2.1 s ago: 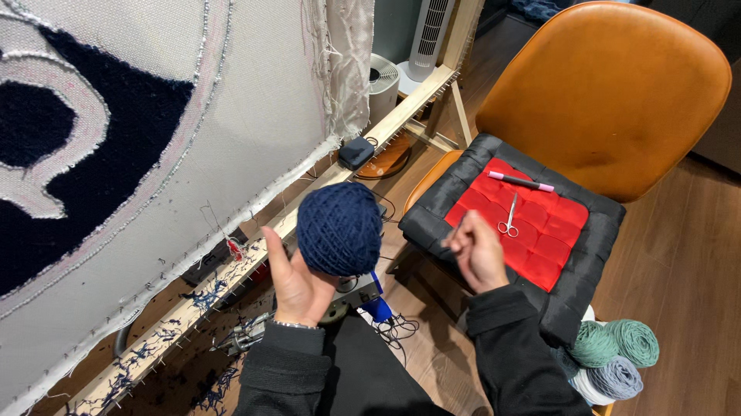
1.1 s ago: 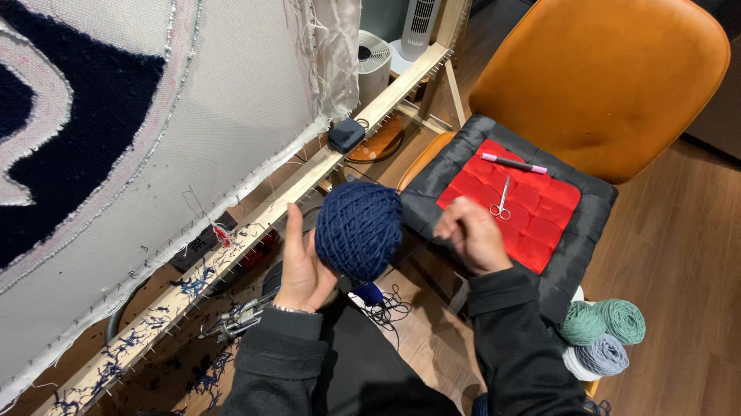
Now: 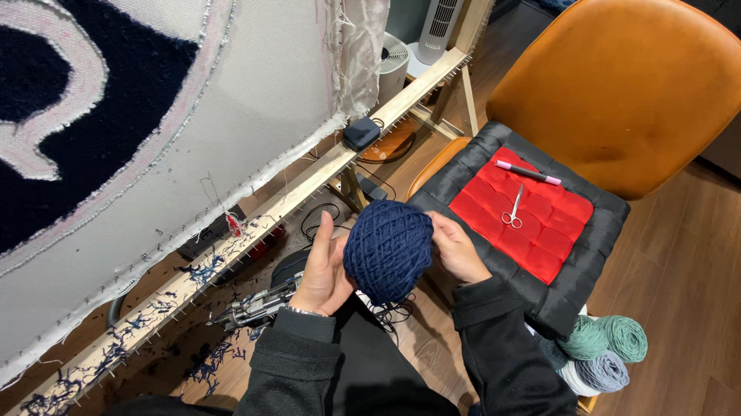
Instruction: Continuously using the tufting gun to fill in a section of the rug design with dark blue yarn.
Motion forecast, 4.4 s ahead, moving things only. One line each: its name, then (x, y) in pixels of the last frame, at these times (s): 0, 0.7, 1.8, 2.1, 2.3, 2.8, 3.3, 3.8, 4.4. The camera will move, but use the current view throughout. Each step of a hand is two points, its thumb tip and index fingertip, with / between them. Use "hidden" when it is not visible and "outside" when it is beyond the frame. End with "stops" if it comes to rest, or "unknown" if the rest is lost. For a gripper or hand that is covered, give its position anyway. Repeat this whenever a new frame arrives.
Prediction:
dark blue yarn ball: (389, 251) (349, 235) (390, 243) (367, 253) (349, 223) (375, 206) (379, 239) (361, 244) (358, 192)
left hand: (325, 217)/(390, 230) (290, 223)/(344, 219) (335, 211)/(387, 218) (318, 211)/(368, 223) (303, 205)/(341, 205) (344, 204)/(365, 208) (362, 225)/(375, 231) (348, 232)/(358, 237) (335, 195)/(348, 192)
right hand: (416, 231)/(406, 220) (490, 209)/(477, 218) (395, 238)/(388, 226) (443, 210)/(434, 209) (485, 214)/(481, 216) (403, 261)/(421, 198) (407, 237)/(403, 200) (434, 213)/(420, 226) (486, 203)/(470, 233)

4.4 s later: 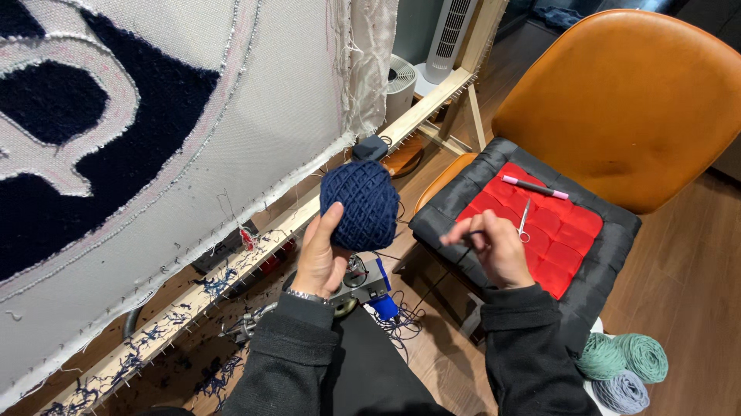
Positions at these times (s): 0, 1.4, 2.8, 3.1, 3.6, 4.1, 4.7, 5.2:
dark blue yarn ball: (360, 206) (359, 200) (401, 213) (407, 238) (369, 207) (403, 243) (367, 211) (400, 247)
left hand: (338, 208)/(351, 205) (341, 202)/(350, 203) (353, 218)/(391, 208) (364, 215)/(414, 221) (345, 210)/(369, 207) (383, 235)/(397, 235) (359, 218)/(372, 217) (389, 237)/(394, 248)
right hand: (485, 215)/(470, 244) (490, 212)/(487, 241) (492, 220)/(484, 244) (484, 226)/(483, 249) (504, 221)/(504, 246) (421, 254)/(439, 202) (490, 225)/(479, 230) (418, 261)/(428, 208)

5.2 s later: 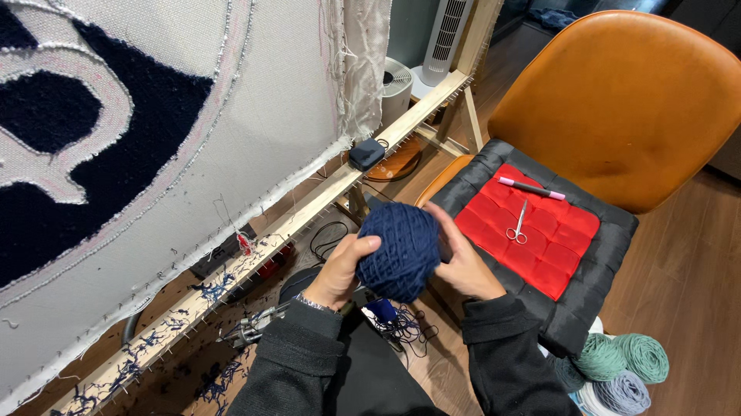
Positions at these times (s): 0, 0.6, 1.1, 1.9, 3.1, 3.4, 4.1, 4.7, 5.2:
dark blue yarn ball: (398, 251) (377, 217) (367, 214) (366, 215) (365, 214) (396, 235) (404, 282) (380, 208) (409, 257)
left hand: (387, 241)/(391, 252) (366, 221)/(378, 217) (363, 222)/(373, 213) (355, 218)/(361, 203) (355, 216)/(370, 207) (371, 228)/(384, 239) (404, 265)/(396, 277) (381, 220)/(382, 209) (394, 251)/(412, 220)
right hand: (416, 264)/(426, 212) (438, 270)/(434, 217) (459, 238)/(452, 247) (455, 232)/(449, 248) (407, 289)/(418, 231) (390, 291)/(394, 232) (432, 230)/(431, 226) (415, 278)/(429, 236) (408, 252)/(411, 220)

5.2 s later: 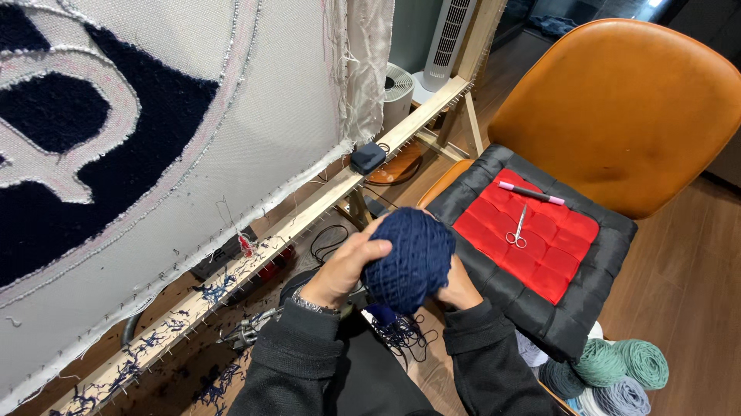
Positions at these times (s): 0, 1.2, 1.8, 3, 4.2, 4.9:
dark blue yarn ball: (408, 258) (396, 254) (374, 243) (354, 229) (378, 256) (387, 234)
left hand: (393, 251)/(411, 222) (386, 261)/(407, 258) (367, 254)/(371, 251) (356, 234)/(360, 238) (376, 260)/(380, 260) (372, 234)/(389, 230)
right hand: (406, 254)/(409, 222) (413, 288)/(422, 220) (479, 229)/(468, 242) (465, 240)/(457, 240) (469, 227)/(449, 234) (394, 295)/(411, 226)

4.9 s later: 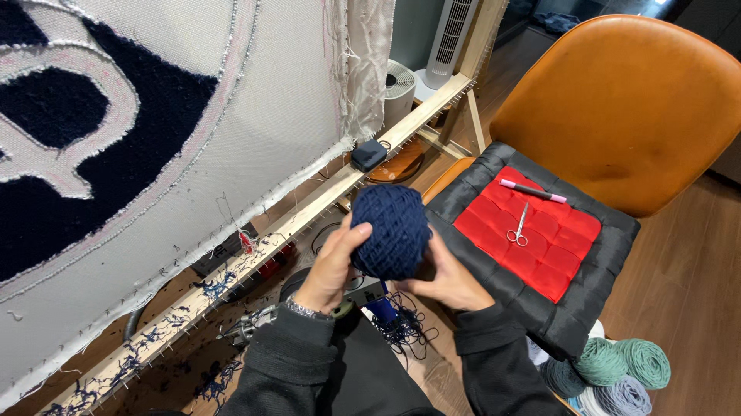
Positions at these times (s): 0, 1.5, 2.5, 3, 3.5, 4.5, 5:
dark blue yarn ball: (389, 231) (408, 288) (405, 272) (386, 241) (368, 211) (390, 254) (354, 191)
left hand: (373, 231)/(390, 227) (367, 253)/(405, 288) (367, 237)/(398, 248) (337, 205)/(392, 234) (352, 208)/(364, 211) (371, 257)/(389, 253) (316, 206)/(346, 188)
right hand: (395, 293)/(413, 223) (470, 260)/(474, 282) (411, 272)/(408, 238) (475, 217)/(447, 223) (449, 268)/(442, 265) (445, 242)/(433, 248) (472, 267)/(455, 272)

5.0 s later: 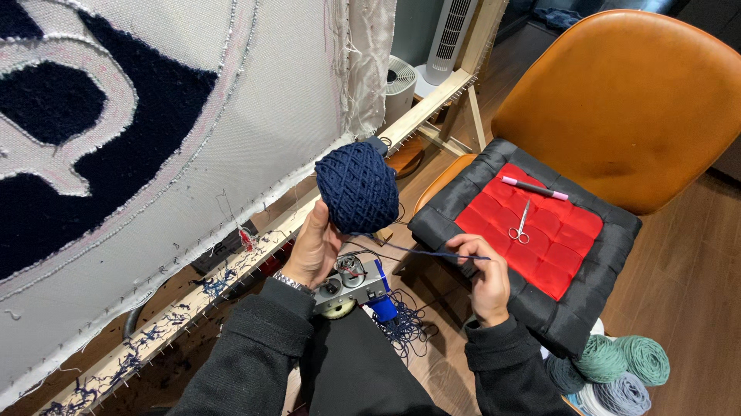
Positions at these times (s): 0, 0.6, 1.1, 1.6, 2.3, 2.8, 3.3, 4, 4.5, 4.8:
dark blue yarn ball: (358, 188) (379, 195) (392, 241) (359, 190) (371, 204) (377, 218) (321, 170) (395, 217) (382, 202) (404, 259)
left hand: (319, 204)/(349, 186) (356, 214)/(375, 203) (335, 233)/(385, 236) (311, 212)/(349, 190) (335, 211)/(366, 201) (365, 226)/(374, 218) (305, 178)/(323, 174) (396, 239)/(396, 224) (372, 213)/(380, 207) (401, 266)/(409, 259)
right hand: (477, 265)/(458, 270) (424, 260)/(453, 218) (438, 234)/(425, 258) (490, 242)/(469, 268) (421, 290)/(446, 238) (449, 248)/(435, 263) (454, 256)/(440, 257) (442, 235)/(428, 253) (402, 290)/(420, 235) (418, 253)/(425, 229)

